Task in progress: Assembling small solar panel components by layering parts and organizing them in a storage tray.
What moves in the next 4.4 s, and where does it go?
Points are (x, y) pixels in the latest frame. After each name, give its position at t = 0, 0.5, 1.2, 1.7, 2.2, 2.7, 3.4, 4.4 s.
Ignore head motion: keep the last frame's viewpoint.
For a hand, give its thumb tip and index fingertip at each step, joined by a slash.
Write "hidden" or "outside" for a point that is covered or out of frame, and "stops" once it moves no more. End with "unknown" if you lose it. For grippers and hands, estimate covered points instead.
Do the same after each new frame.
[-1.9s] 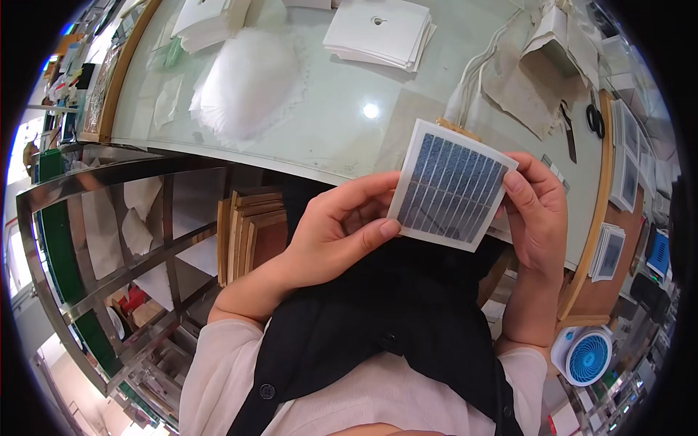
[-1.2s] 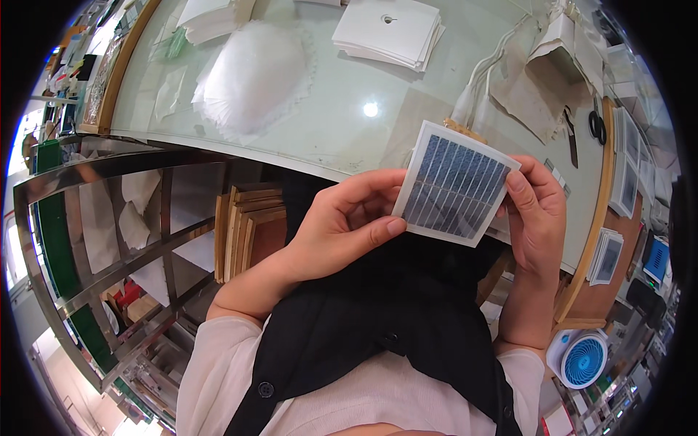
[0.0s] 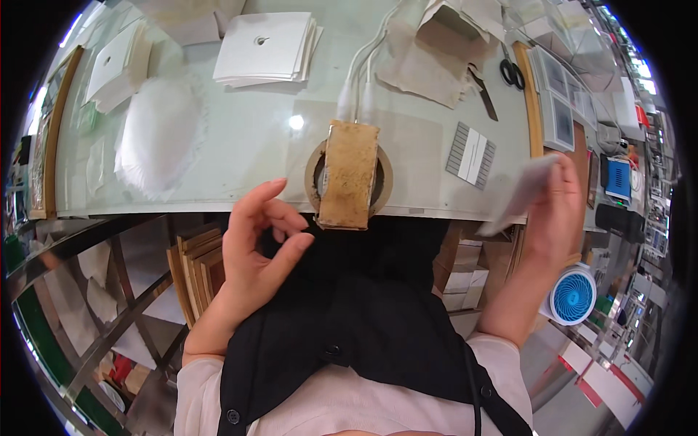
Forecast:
white-bordered solar panel: (523, 194) (562, 200) stops
clear glass sheet: hidden hidden hidden (544, 68) (367, 176) (350, 180) stops
translucent film sheet: hidden hidden hidden (160, 129) (246, 194) (269, 232) (356, 182) (357, 181)
left hand: (310, 241)/(281, 180) (303, 225)/(288, 183) (283, 202)/(274, 177) (206, 138)/(201, 134) (206, 173)/(209, 153) (242, 276)/(251, 275) (322, 222)/(320, 213) (318, 223)/(319, 213)
right hand: (553, 168)/(549, 153) (582, 162)/(586, 155) (532, 28)/(526, 18) (554, 56)/(551, 48) (397, 159)/(402, 137) (432, 197)/(434, 152) (397, 145)/(391, 130) (393, 148)/(393, 132)

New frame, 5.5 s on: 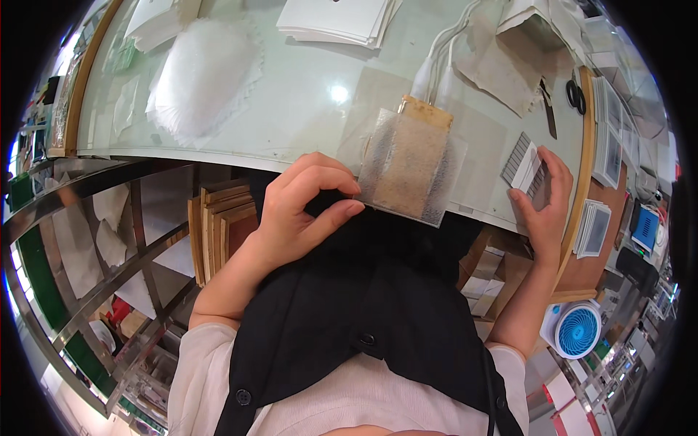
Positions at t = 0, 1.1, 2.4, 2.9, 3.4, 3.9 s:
striped solar cell: (526, 167) (514, 209) (390, 171) (395, 173) (405, 170) (405, 172)
left hand: (356, 204)/(350, 187) (347, 183)/(340, 151) (350, 188)/(348, 171) (364, 200)/(363, 189) stops
right hand: (514, 190)/(543, 151) (515, 229)/(510, 204) (454, 136)/(452, 98) (451, 143)/(450, 107) (469, 137)/(464, 114) (467, 139)/(462, 115)

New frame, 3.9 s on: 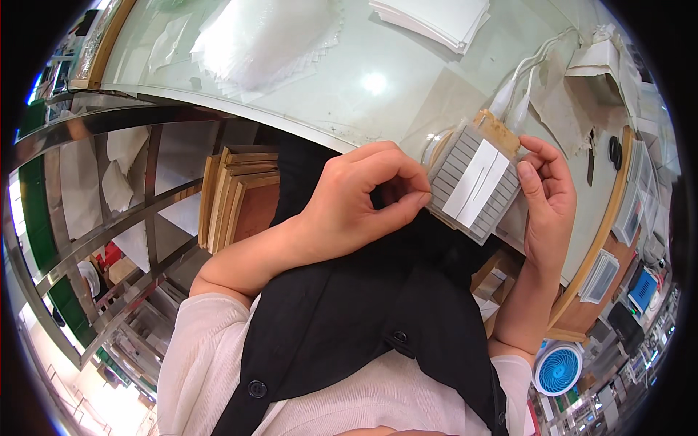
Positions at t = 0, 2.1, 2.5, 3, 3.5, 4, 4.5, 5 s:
white backing sheet with hole: (430, 13) (430, 13) outside outside (487, 253) (485, 253) (477, 179) (474, 178)
left hand: (415, 198)/(417, 188) (396, 165)/(380, 169) unknown
right hand: (522, 165)/(521, 140) (471, 11)/outside (461, 31)/(463, 4) (579, 51)/(564, 37) (536, 246)/(549, 238) (546, 265)/(542, 250) (532, 168)/(532, 138) (526, 169)/(527, 147)

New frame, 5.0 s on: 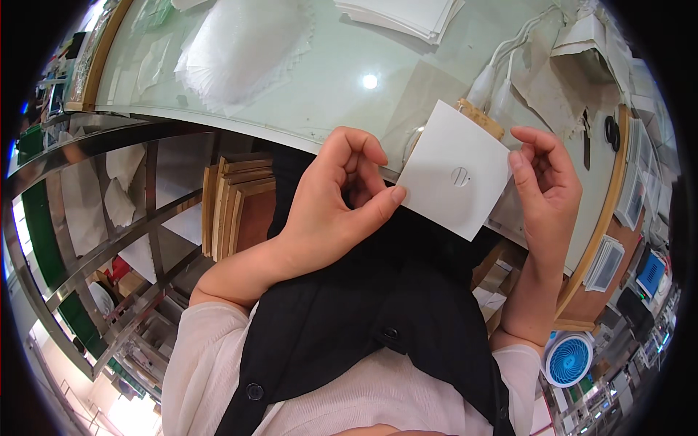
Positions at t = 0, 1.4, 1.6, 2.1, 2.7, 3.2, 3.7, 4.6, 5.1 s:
left hand: (398, 193)/(380, 162) (394, 203)/(410, 154) (392, 200)/(408, 156) (391, 192)/(408, 161) (393, 197)/(405, 149) (395, 205)/(406, 156) (396, 211)/(408, 157) (400, 220)/(419, 163) (401, 218)/(417, 157)
right hand: (514, 158)/(514, 134) (531, 170)/(513, 144) (529, 171)/(511, 144) (524, 172)/(509, 144) (524, 167)/(509, 141) (519, 181)/(518, 143) (521, 182)/(518, 141) (528, 190)/(518, 182) (530, 183)/(520, 182)

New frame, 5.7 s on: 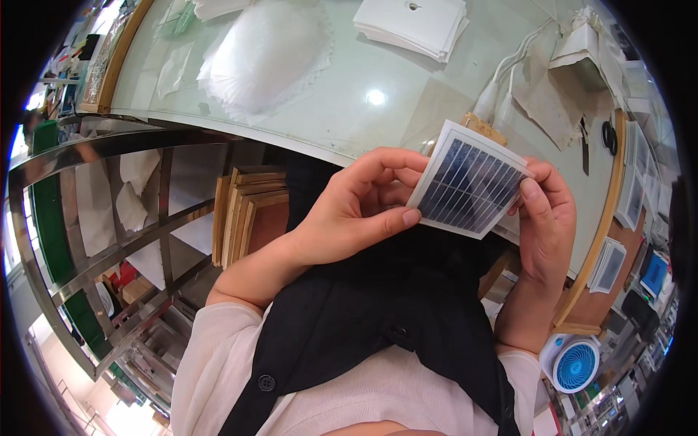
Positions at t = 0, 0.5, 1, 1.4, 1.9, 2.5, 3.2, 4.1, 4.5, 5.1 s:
striped solar cell: (469, 181) (465, 188) (458, 190) (475, 216) (616, 313) (618, 299) (605, 263) (610, 269) stops
left hand: (415, 215)/(429, 162) (418, 217)/(423, 151) (416, 217)/(417, 146) (416, 254)/(428, 172) (410, 239)/(422, 190) (408, 238)/(417, 213) (417, 227)/(429, 209) (389, 157)/(391, 146) (377, 124)/(368, 123) (380, 118)/(374, 118)
right hand: (528, 182)/(521, 175) (518, 182)/(522, 147) (502, 181)/(512, 153) (540, 219)/(535, 201) (633, 290)/(631, 281) (636, 299)/(636, 292) (602, 266)/(622, 256) (532, 210)/(553, 178) (519, 182)/(537, 157) (552, 95)/(567, 62)

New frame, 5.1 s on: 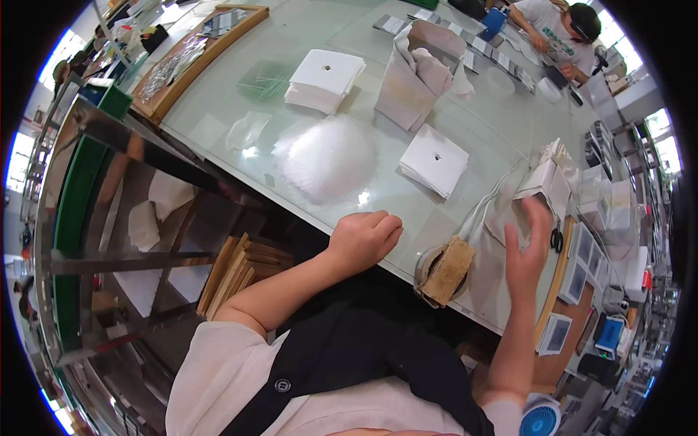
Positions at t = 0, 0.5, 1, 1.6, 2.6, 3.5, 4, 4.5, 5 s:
stack of solar cells: hidden hidden hidden hidden hidden (438, 39) (439, 40) (461, 71) (486, 115)
left hand: (397, 230)/(394, 229) (397, 237)/(392, 239) (395, 235)/(390, 238) (396, 232)/(392, 233) (388, 230)/(388, 230) (392, 240)/(386, 245) (391, 243)/(387, 245) (391, 234)/(383, 243) (393, 233)/(389, 238)
right hand: (510, 223)/(524, 200) (477, 72)/(475, 50) (475, 92)/(478, 73) (470, 113)/(475, 107) (517, 312)/(521, 283) (442, 48)/(445, 30) (435, 49)/(438, 29) (475, 117)/(484, 90) (484, 121)/(485, 104)

